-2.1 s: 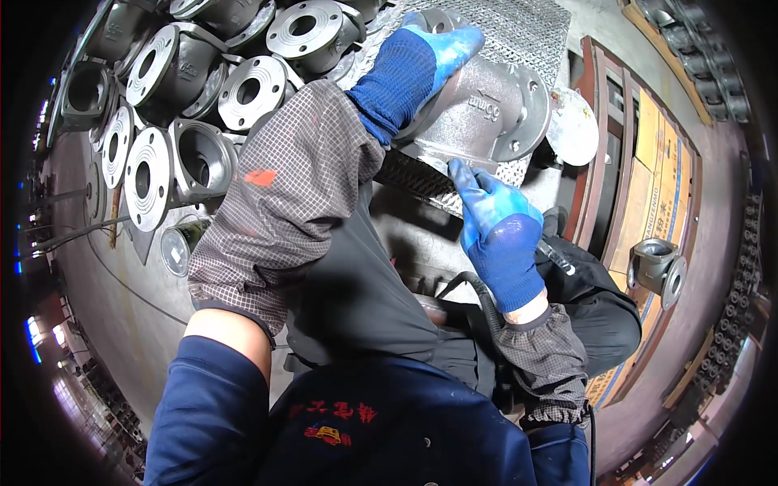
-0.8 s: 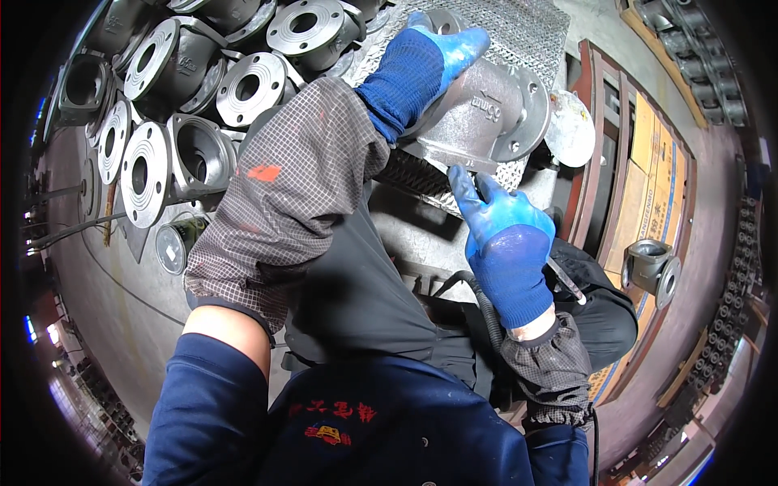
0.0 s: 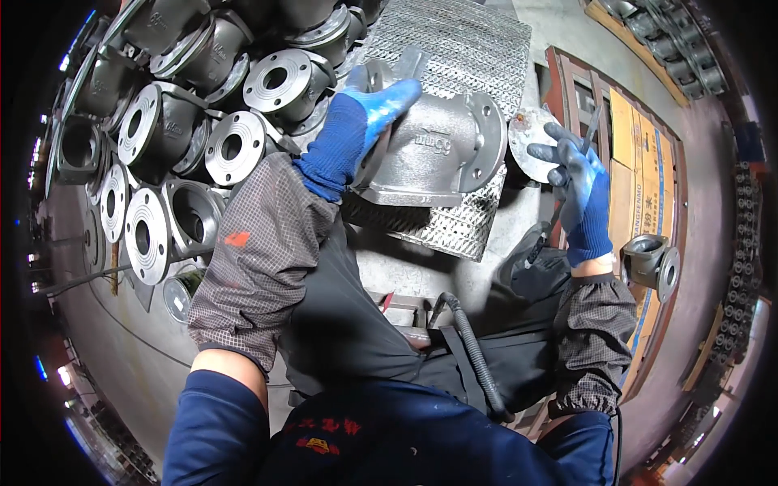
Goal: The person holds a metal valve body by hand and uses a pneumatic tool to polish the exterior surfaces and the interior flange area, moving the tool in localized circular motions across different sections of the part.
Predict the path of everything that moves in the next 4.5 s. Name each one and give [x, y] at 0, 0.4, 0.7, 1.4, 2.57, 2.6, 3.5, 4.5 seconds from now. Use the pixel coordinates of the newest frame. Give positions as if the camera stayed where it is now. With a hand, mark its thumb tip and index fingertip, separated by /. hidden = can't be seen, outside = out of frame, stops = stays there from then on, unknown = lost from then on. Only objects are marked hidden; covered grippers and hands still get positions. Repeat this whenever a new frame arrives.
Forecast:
cast metal valve body: [428, 146] [416, 141] [407, 139] [393, 145] [458, 235] [448, 230] [391, 212] [463, 218]
thin flat metal scraper: [583, 152] [567, 167] [554, 185] [533, 231] [526, 214] [523, 214] [485, 159] [547, 212]
left hand: [417, 80]/[403, 73] [391, 73]/[392, 76] [370, 84]/[379, 76] [343, 136]/[351, 113] [442, 230]/[461, 186] [435, 202]/[437, 151] [304, 125]/[347, 126] [449, 228]/[440, 173]
right hand: [568, 142]/[550, 128] [564, 127]/[538, 121] [567, 123]/[524, 142] [525, 187]/[505, 187] [514, 184]/[500, 191] [512, 181]/[497, 187] [460, 165]/[443, 145] [538, 200]/[522, 193]

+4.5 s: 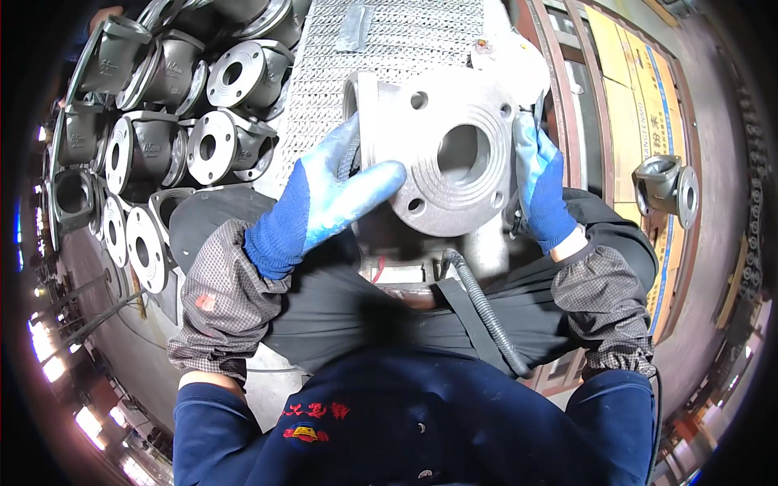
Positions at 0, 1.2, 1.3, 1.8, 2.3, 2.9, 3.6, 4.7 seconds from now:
cast metal valve body: [432, 152] [378, 122] [379, 109] [368, 105] [400, 93] [398, 114] [374, 106] [367, 154]
thin flat metal scraper: [535, 134] [487, 134] [483, 129] [494, 109] [504, 88] [497, 106] [475, 132] [466, 179]
left hand: [397, 161]/[387, 108] [312, 101]/[292, 44] [315, 101]/[297, 45] [315, 50]/[347, 33] [286, 85]/[314, 86] [310, 83]/[331, 83] [307, 77]/[296, 66] [331, 178]/[284, 115]
right hand: [520, 121]/[504, 118] [464, 80]/[460, 88] [464, 81]/[459, 83] [456, 67]/[458, 41] [485, 80]/[482, 71] [478, 102]/[467, 100] [462, 120]/[444, 115] [450, 165]/[438, 161]

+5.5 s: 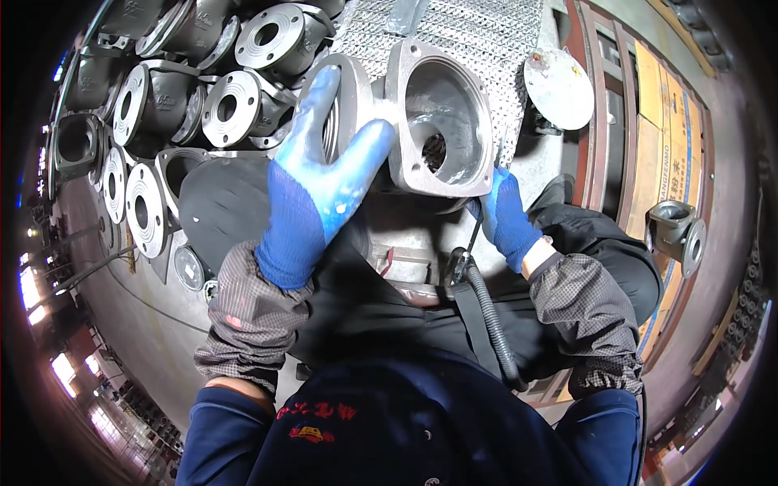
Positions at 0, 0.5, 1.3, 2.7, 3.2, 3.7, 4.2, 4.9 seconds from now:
cast metal valve body: [407, 128] [395, 136] [401, 153] [390, 152] [386, 153] [384, 152] [380, 149] [405, 117]
thin flat metal scraper: [477, 228] [572, 251] [560, 125] [513, 176] [515, 179] [520, 172] [541, 149] [489, 200]
left hand: [387, 137]/[336, 82] [384, 162]/[332, 97] [359, 192]/[326, 103] [389, 179]/[348, 100] [388, 180]/[346, 101] [388, 182]/[346, 102] [377, 182]/[338, 100] [364, 91]/[325, 60]
right hand: [472, 167]/[465, 157] [555, 201]/[547, 192] [569, 138]/[566, 124] [551, 197]/[514, 162] [520, 182]/[548, 189] [541, 177]/[523, 165] [571, 165]/[548, 145] [503, 163]/[487, 149]

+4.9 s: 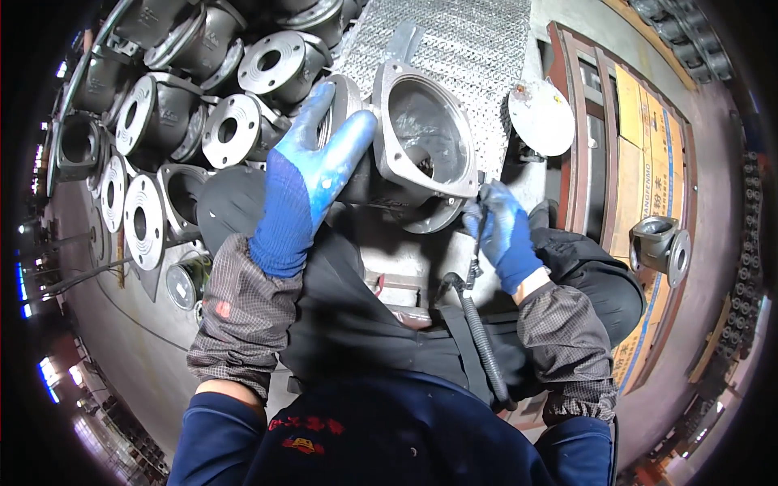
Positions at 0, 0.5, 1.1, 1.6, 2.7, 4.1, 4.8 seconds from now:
cast metal valve body: [401, 146] [400, 141] [392, 126] [376, 131] [404, 140] [395, 124] [412, 134]
thin flat metal scraper: [478, 225] [448, 239] [442, 225] [442, 222] [479, 211] [485, 120] [502, 135]
left hand: [369, 120]/[332, 90] [351, 107]/[337, 73] [332, 100]/[324, 66] [296, 90]/[322, 91] [330, 99]/[352, 97] [324, 98]/[332, 68] [447, 167]/[452, 97]
right hand: [491, 190]/[476, 177] [463, 163]/[451, 165] [464, 137]/[451, 131] [465, 117]/[445, 112] [485, 140]/[481, 134] [485, 94]/[470, 89] [497, 125]/[481, 117]

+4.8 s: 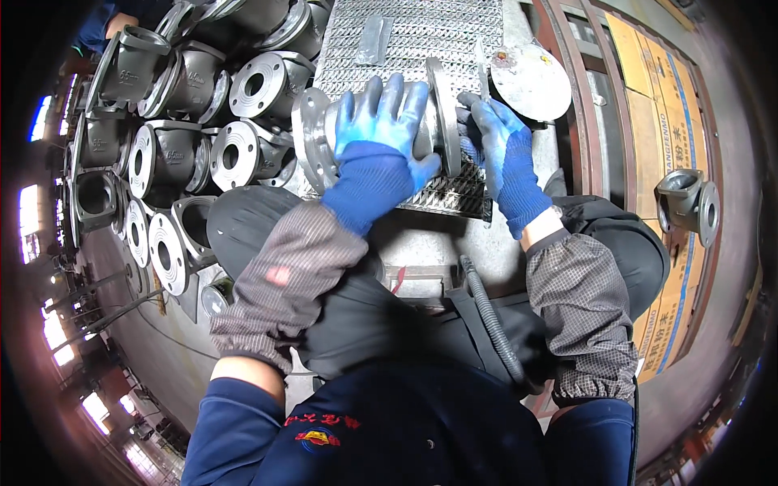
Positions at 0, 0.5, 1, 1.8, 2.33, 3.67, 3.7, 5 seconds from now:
thin flat metal scraper: [486, 109] [518, 140] [534, 135] [528, 228] [465, 210] [411, 188] [408, 189] [444, 180]
pneumatic grinder with ribbed hose: [469, 272] [469, 272] [480, 280] [488, 330] [453, 246] [437, 210] [434, 209] [457, 219]
left hand: [435, 154]/[422, 82] [426, 99]/[412, 81] [485, 261]/[470, 277] [517, 295]/[523, 271] [384, 236]/[418, 270] [371, 186]/[403, 173] [372, 185]/[404, 170] [438, 151]/[464, 166]
right hand: [477, 100]/[462, 95] [514, 113]/[496, 107] [529, 118]/[509, 110] [472, 230]/[500, 220] [453, 252]/[429, 218] [407, 206]/[409, 210] [407, 204]/[409, 208] [442, 198]/[448, 191]

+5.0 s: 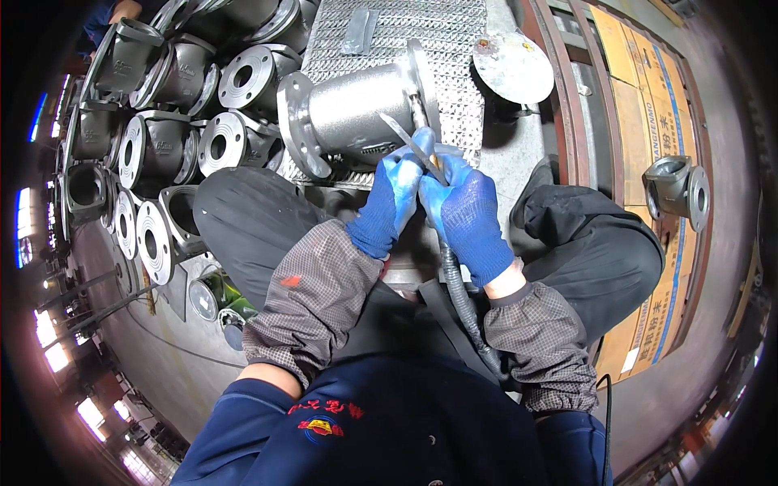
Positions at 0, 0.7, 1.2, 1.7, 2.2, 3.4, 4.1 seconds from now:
cast metal valve body: [359, 115] [359, 115] [359, 115] [359, 115] [359, 115] [367, 116] [362, 132]
pneumatic grinder with ribbed hose: [440, 200] [446, 198] [447, 188] [448, 206] [440, 182] [462, 163] [478, 130]
left hand: [419, 132]/[446, 149] [417, 145]/[437, 158] [421, 132]/[449, 153] [434, 152]/[450, 176] [426, 118]/[448, 151] [287, 113]/[307, 112] [309, 108]/[302, 64]
right hand: [423, 178]/[429, 172] [434, 182]/[440, 165] [429, 152]/[421, 164] [434, 185]/[427, 187] [432, 147]/[414, 150] [450, 94]/[446, 103] [456, 80]/[439, 87]

